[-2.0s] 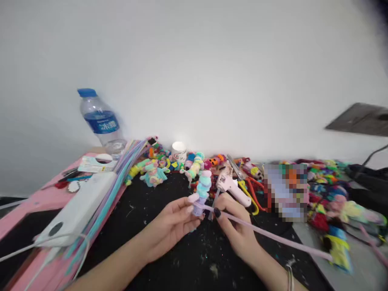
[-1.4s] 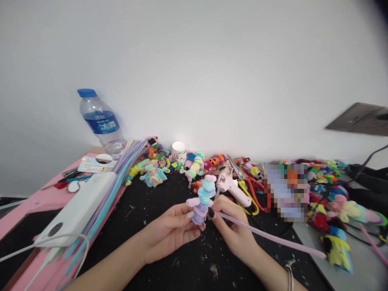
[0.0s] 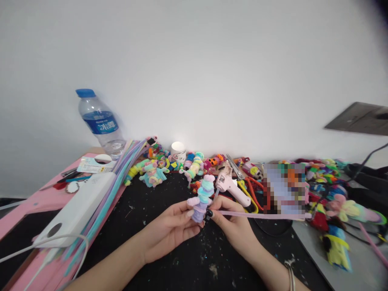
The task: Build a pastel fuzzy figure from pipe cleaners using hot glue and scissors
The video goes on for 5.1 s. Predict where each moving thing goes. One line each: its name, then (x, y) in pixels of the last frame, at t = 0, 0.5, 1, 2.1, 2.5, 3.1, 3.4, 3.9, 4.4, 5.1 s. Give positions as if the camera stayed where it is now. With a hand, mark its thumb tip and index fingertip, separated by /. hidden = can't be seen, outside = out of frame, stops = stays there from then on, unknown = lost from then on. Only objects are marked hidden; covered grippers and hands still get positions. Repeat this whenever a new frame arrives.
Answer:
pastel pipe cleaner figure: (203, 200) (203, 200) (203, 199) (203, 197) (198, 197) (198, 198) (198, 199) (201, 199) (199, 194) (182, 176)
long pink pipe cleaner: (258, 216) (256, 214) (255, 215) (263, 238) (262, 231) (258, 224) (262, 231) (266, 245) (237, 246) (131, 202)
left hand: (196, 214)/(203, 205) (196, 215)/(204, 206) (197, 213)/(204, 202) (199, 213)/(202, 201) (202, 221)/(200, 208) (201, 219)/(195, 209) (200, 219)/(196, 210) (201, 219)/(197, 210) (197, 211)/(197, 203) (183, 193)/(182, 186)
right hand: (208, 209)/(211, 216) (207, 211)/(212, 217) (208, 210)/(212, 218) (209, 213)/(210, 220) (208, 210)/(206, 214) (206, 212)/(207, 220) (207, 212)/(208, 221) (207, 215)/(212, 228) (205, 218)/(202, 219) (233, 191)/(233, 177)

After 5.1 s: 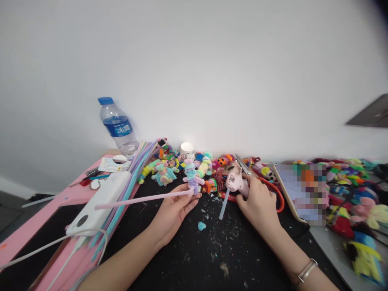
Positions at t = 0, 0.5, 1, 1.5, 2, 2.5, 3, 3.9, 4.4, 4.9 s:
pastel pipe cleaner figure: (192, 175) (190, 175) (195, 178) (196, 178) (195, 178) (192, 176) (196, 176) (212, 195) stops
long pink pipe cleaner: (145, 199) (148, 189) (149, 196) (149, 196) (149, 194) (146, 192) (155, 178) (245, 249) (249, 253) (270, 253)
pink hot glue gun: (236, 182) (233, 199) (228, 204) (228, 204) (228, 202) (229, 199) (233, 180) stops
left hand: (193, 192)/(192, 185) (191, 189)/(191, 185) (195, 193)/(198, 186) (195, 195)/(197, 187) (194, 194)/(196, 187) (192, 189)/(193, 184) (195, 192)/(195, 187) (204, 208)/(209, 204) (208, 208)/(208, 203) (207, 210)/(211, 204)
right hand: (243, 192)/(243, 177) (230, 206)/(227, 202) (225, 212)/(229, 213) (226, 212)/(234, 216) (226, 210)/(234, 215) (227, 205)/(228, 200) (237, 190)/(243, 174) (220, 222)/(223, 230) (221, 216)/(225, 230) (222, 215)/(228, 231)

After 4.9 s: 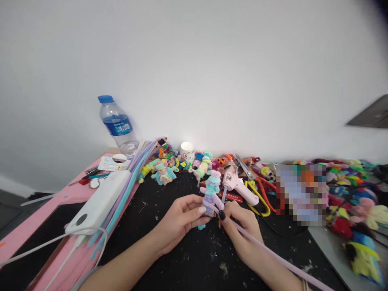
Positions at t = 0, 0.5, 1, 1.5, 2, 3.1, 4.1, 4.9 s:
long pink pipe cleaner: (270, 253) (273, 248) (277, 246) (264, 248) (262, 250) (254, 247) (254, 251) (252, 246)
right hand: (222, 215)/(228, 231) (223, 211)/(226, 227) (222, 211)/(222, 215) (219, 210)/(218, 215) (220, 212)/(220, 218) (220, 211)/(213, 210) (220, 217)/(222, 225) (219, 210)/(212, 211)

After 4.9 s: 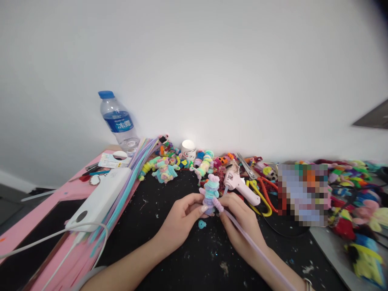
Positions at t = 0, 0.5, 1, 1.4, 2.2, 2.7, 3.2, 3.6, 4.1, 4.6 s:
pastel pipe cleaner figure: (210, 194) (212, 196) (203, 185) (190, 173) (180, 169) (178, 169) (173, 170) (167, 168) (168, 167) (168, 184)
long pink pipe cleaner: (254, 247) (257, 247) (246, 243) (172, 207) (205, 165) (199, 151) (177, 145) (215, 166) (223, 182) (213, 225)
scissors with red and yellow handles: (255, 179) (255, 179) (255, 179) (255, 179) (256, 181) (274, 170) (240, 195) (224, 207) (218, 217) (216, 217)
left hand: (209, 207)/(214, 198) (210, 210)/(214, 202) (203, 198)/(208, 193) (192, 187)/(195, 180) (186, 182)/(185, 179) (183, 181)/(183, 178) (181, 180)/(180, 176) (180, 178)/(174, 179) (183, 179)/(174, 171) (184, 181)/(175, 171)
right hand: (221, 210)/(213, 211) (220, 211)/(218, 218) (222, 214)/(214, 202) (264, 188)/(266, 179) (262, 196)/(265, 188) (284, 187)/(286, 177) (235, 199)/(249, 204) (226, 214)/(233, 212) (218, 222)/(224, 227) (215, 222)/(224, 225)

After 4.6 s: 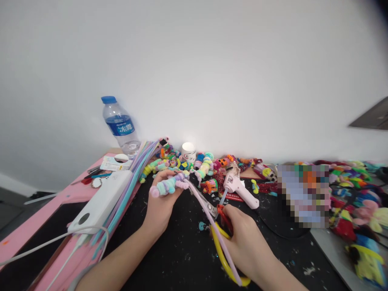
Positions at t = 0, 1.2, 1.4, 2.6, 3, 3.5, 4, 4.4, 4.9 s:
pastel pipe cleaner figure: (169, 186) (169, 184) (171, 186) (197, 215) (198, 216) (197, 215) (165, 179) (162, 177) (185, 194)
long pink pipe cleaner: (213, 226) (215, 177) (216, 182) (231, 247) (234, 252) (233, 251) (207, 189) (206, 188) (222, 238)
scissors with red and yellow handles: (216, 218) (251, 186) (245, 194) (252, 180) stops
right hand: (215, 224)/(224, 227) (250, 191)/(253, 181) (247, 197)/(247, 186) (230, 216)/(224, 210) (222, 217)/(218, 213) (225, 215)/(220, 213) (228, 221)/(218, 212) (245, 223)/(243, 205) (228, 219)/(218, 209)

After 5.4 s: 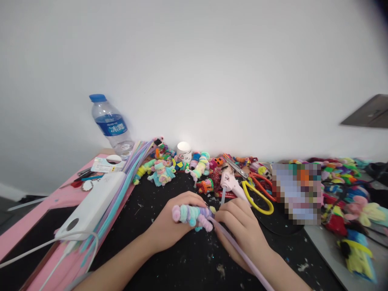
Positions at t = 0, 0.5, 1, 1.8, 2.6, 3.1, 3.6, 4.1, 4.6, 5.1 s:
pastel pipe cleaner figure: (193, 215) (194, 222) (194, 218) (194, 220) (195, 220) (192, 218) (191, 217) (181, 209) (179, 200) (180, 197)
long pink pipe cleaner: (241, 253) (243, 255) (243, 254) (243, 249) (242, 250) (237, 250) (236, 248) (223, 239) (206, 243) (206, 245)
left hand: (204, 221)/(207, 211) (199, 225)/(209, 217) (195, 222)/(207, 215) (193, 220)/(207, 213) (194, 221)/(207, 214) (193, 216)/(203, 209) (193, 216)/(202, 208) (186, 205)/(193, 198) (190, 202)/(189, 196) (191, 200)/(189, 193)
right hand: (218, 221)/(214, 224) (219, 222)/(216, 232) (219, 223)/(212, 223) (217, 222)/(212, 217) (218, 221)/(213, 222) (217, 223)/(212, 220) (219, 223)/(215, 227) (229, 220)/(220, 204) (237, 196)/(237, 181) (238, 192)/(239, 191)

